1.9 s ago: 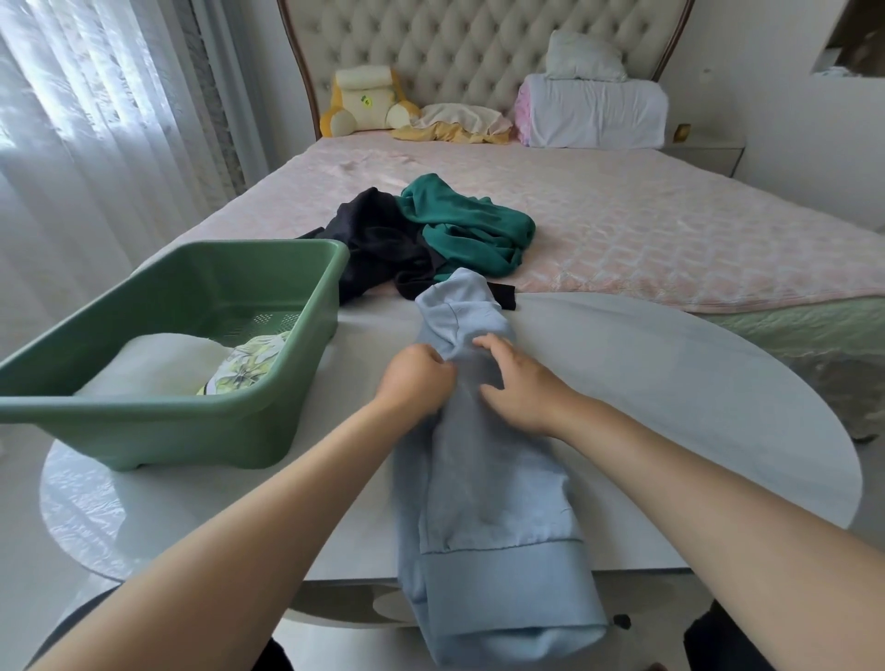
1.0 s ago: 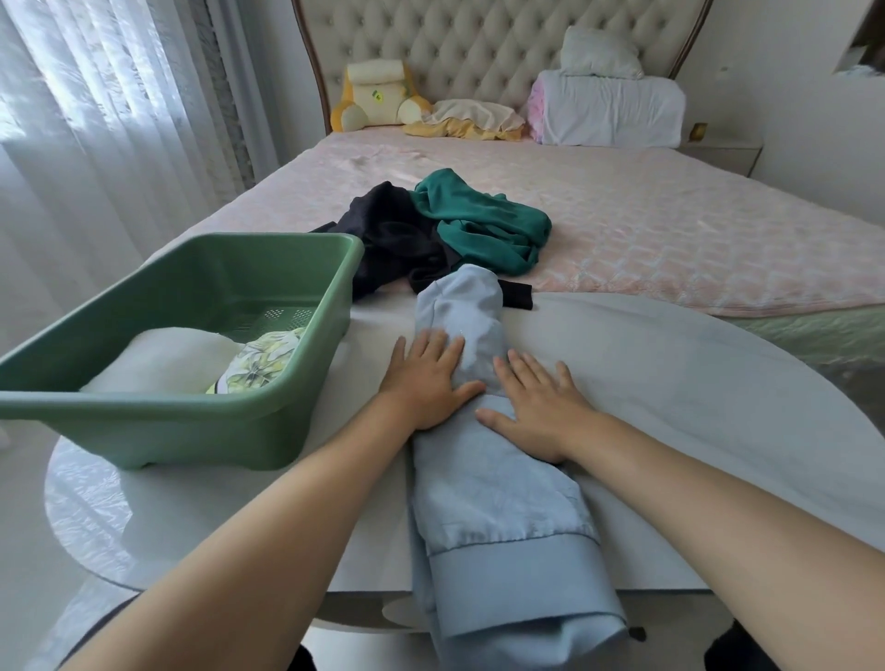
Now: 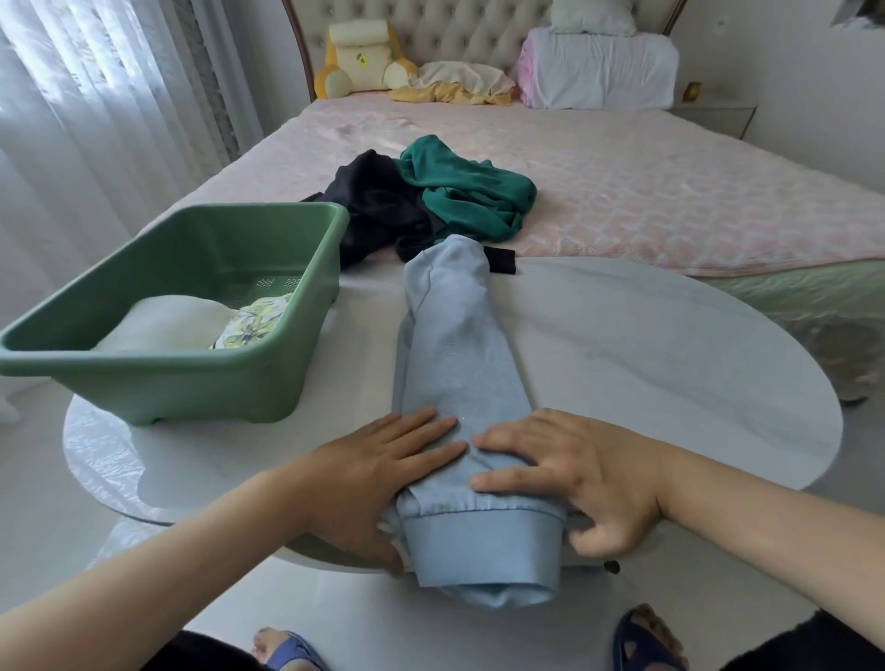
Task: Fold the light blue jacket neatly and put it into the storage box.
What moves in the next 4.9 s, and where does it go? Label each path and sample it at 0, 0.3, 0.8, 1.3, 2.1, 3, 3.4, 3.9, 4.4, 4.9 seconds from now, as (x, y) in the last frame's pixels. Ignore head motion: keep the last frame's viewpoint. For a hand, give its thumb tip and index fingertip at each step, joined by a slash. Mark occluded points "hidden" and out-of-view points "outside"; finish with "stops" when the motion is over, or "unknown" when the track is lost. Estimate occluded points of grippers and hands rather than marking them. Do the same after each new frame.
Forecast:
light blue jacket: (466, 415) (465, 398) (460, 343) (455, 346) (461, 322) (463, 333) (459, 344) (471, 315) (473, 345) (465, 342)
left hand: (413, 566)/(460, 436) (448, 509)/(472, 424) (415, 335)/(410, 326) (436, 363)/(444, 340) (433, 388)/(436, 350) (467, 343)/(475, 321) (442, 337)/(426, 318) (457, 347)/(455, 323) (437, 301)/(440, 270) (487, 341)/(460, 295)
right hand: (561, 527)/(475, 468) (504, 447)/(494, 426) (506, 339)/(513, 296) (484, 378)/(475, 336) (503, 308)/(500, 339) (473, 336)/(466, 318) (488, 404)/(469, 322) (503, 341)/(510, 341) (497, 293)/(513, 290) (477, 317)/(464, 298)

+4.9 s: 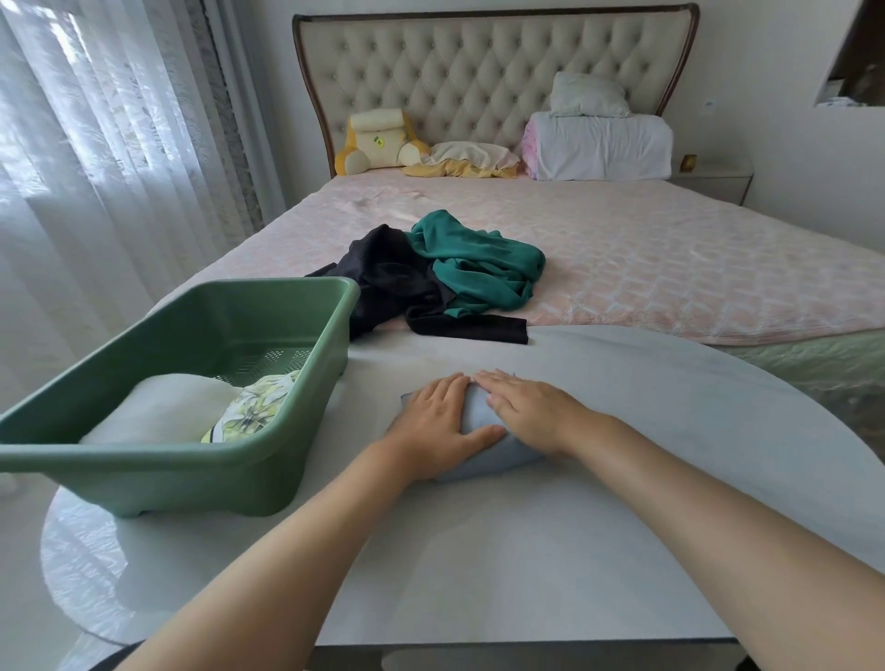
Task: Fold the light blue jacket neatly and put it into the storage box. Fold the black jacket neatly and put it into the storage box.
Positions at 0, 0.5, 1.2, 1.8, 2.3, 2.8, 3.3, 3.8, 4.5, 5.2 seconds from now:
light blue jacket: (477, 422) (469, 429) (466, 412) (270, 285) (217, 374) (237, 360) (234, 336) (256, 359) (264, 371) (254, 374)
left hand: (501, 424)/(471, 371) (464, 471)/(456, 378) (441, 420)/(458, 378) (211, 291)/(235, 240) (167, 393)/(178, 331) (185, 374)/(201, 342) (199, 339)/(196, 308) (222, 365)/(221, 327) (226, 334)/(228, 336) (232, 336)/(234, 328)
right hand: (490, 395)/(475, 373) (474, 462)/(466, 379) (491, 420)/(469, 378) (299, 288)/(254, 240) (246, 360)/(182, 329) (230, 322)/(278, 349) (206, 332)/(232, 300) (226, 343)/(252, 312) (269, 334)/(268, 320) (233, 340)/(247, 334)

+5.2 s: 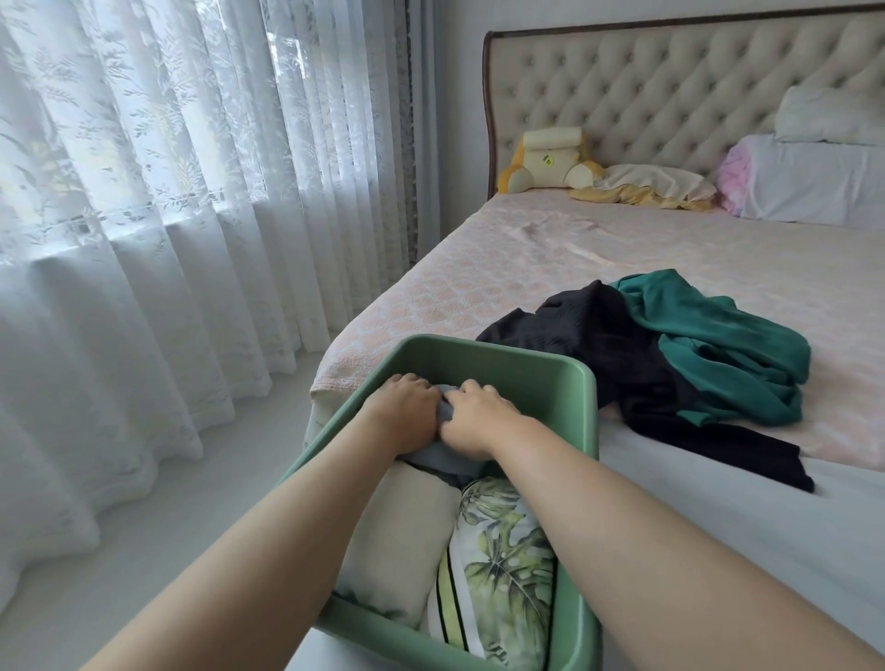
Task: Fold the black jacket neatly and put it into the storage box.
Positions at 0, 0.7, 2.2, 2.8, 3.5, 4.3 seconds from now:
light blue jacket: (442, 440) (429, 405) stops
black zip jacket: (606, 346) (609, 364) (705, 543) outside outside outside
left hand: (439, 404)/(435, 390) (634, 320)/(648, 297) (835, 637)/(799, 541) outside (758, 640)/(783, 625) outside
right hand: (443, 413)/(450, 401) (679, 373)/(660, 355) outside outside outside outside

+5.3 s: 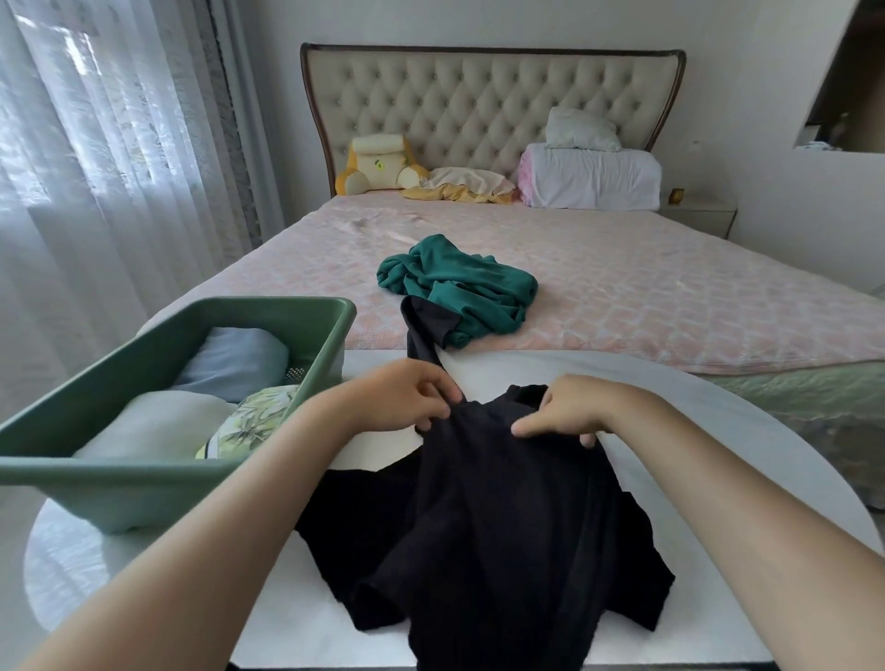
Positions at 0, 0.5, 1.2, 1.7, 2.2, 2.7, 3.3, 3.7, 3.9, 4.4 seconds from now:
black zip jacket: (491, 526) (483, 528) (445, 531) (454, 524) (450, 485) (451, 508) (502, 527) (505, 531) (504, 524) (498, 490)
left hand: (443, 408)/(457, 404) (392, 411)/(409, 426) (387, 442)/(402, 467) (415, 436)/(429, 418) (371, 337)/(368, 341) (450, 447)/(450, 409) (462, 463)/(435, 462) (432, 399)/(410, 421) (451, 416)/(431, 429) (415, 325)/(417, 338)
right hand: (519, 437)/(552, 436) (528, 412)/(484, 405) (529, 376)/(512, 388) (491, 398)/(512, 405) (562, 334)/(565, 337) (511, 445)/(510, 419) (540, 439)/(502, 414) (553, 394)/(540, 378) (542, 394)/(553, 384) (543, 359)/(553, 370)

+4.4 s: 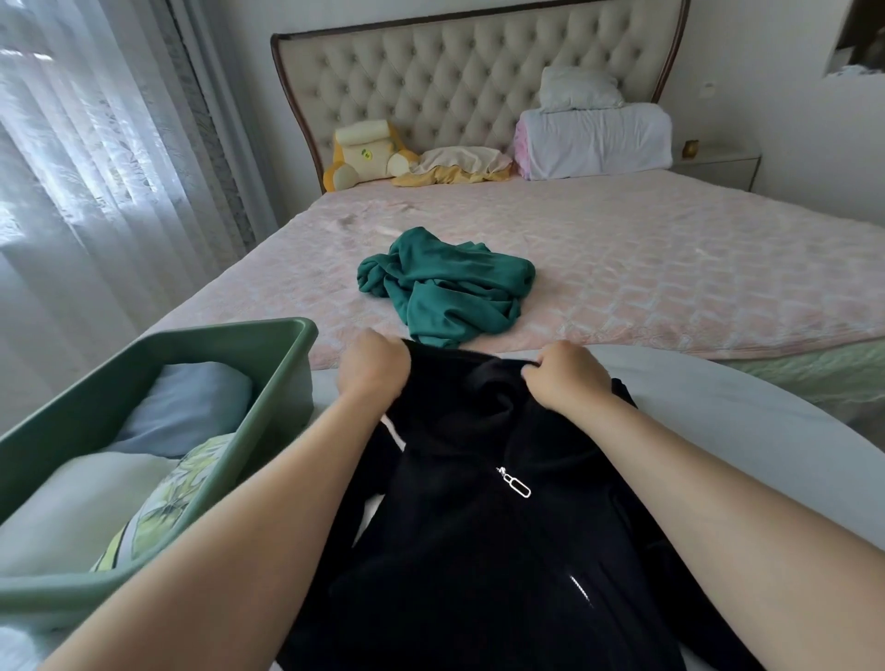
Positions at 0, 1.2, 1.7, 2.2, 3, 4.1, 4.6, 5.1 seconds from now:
black zip jacket: (491, 533) (466, 502) (477, 490) (489, 491) (493, 501) (443, 459) (428, 449) (460, 492)
left hand: (380, 344)/(386, 358) (421, 369)/(400, 344) (537, 427)/(514, 407) (525, 410)/(516, 376) (470, 663)/(488, 567) (385, 433)/(389, 418) (358, 361)/(337, 335) (386, 451)/(406, 448)
right hand: (536, 367)/(548, 380) (540, 360)/(535, 345) (582, 422)/(612, 427) (640, 357)/(636, 324) (540, 508)/(560, 502) (407, 490)/(441, 454) (521, 386)/(507, 388) (512, 457)/(477, 460)

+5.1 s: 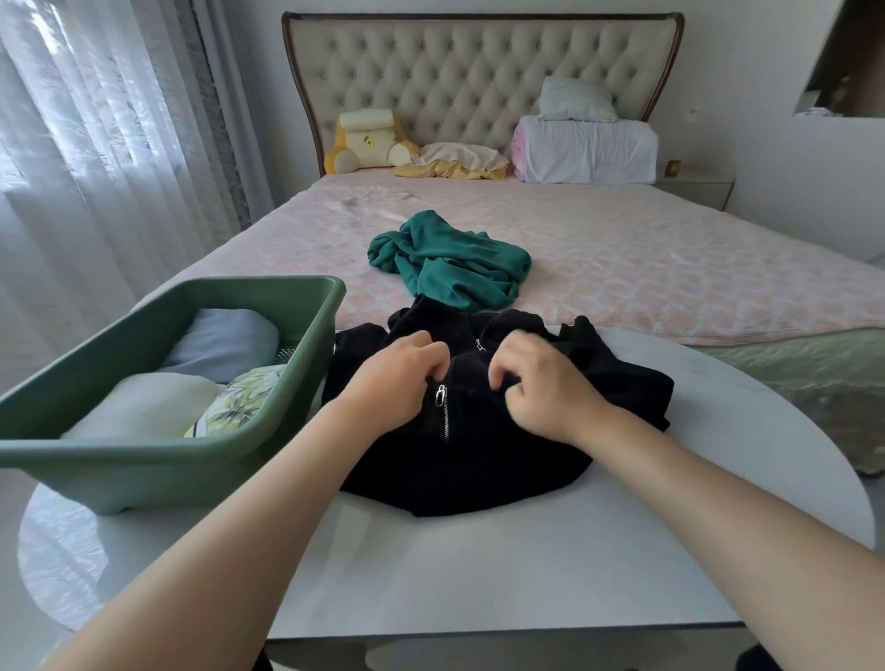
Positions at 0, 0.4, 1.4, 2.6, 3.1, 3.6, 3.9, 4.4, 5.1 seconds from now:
black zip jacket: (477, 415) (476, 408) (472, 409) (514, 467) (510, 476) (484, 468) (480, 472) (498, 525) (494, 503)
left hand: (415, 382)/(435, 378) (413, 513)/(427, 450) (385, 501)/(365, 491) (457, 438)/(479, 410) (466, 476)/(453, 453) (342, 369)/(355, 354) (439, 470)/(448, 428) (453, 462)/(453, 454) (509, 373)/(507, 375)
right hand: (522, 388)/(493, 390) (533, 434)/(479, 419) (487, 465)/(532, 445) (592, 457)/(590, 454) (537, 462)/(520, 458) (509, 421)/(509, 384) (509, 445)/(499, 424) (507, 436)/(518, 446) (622, 397)/(595, 382)

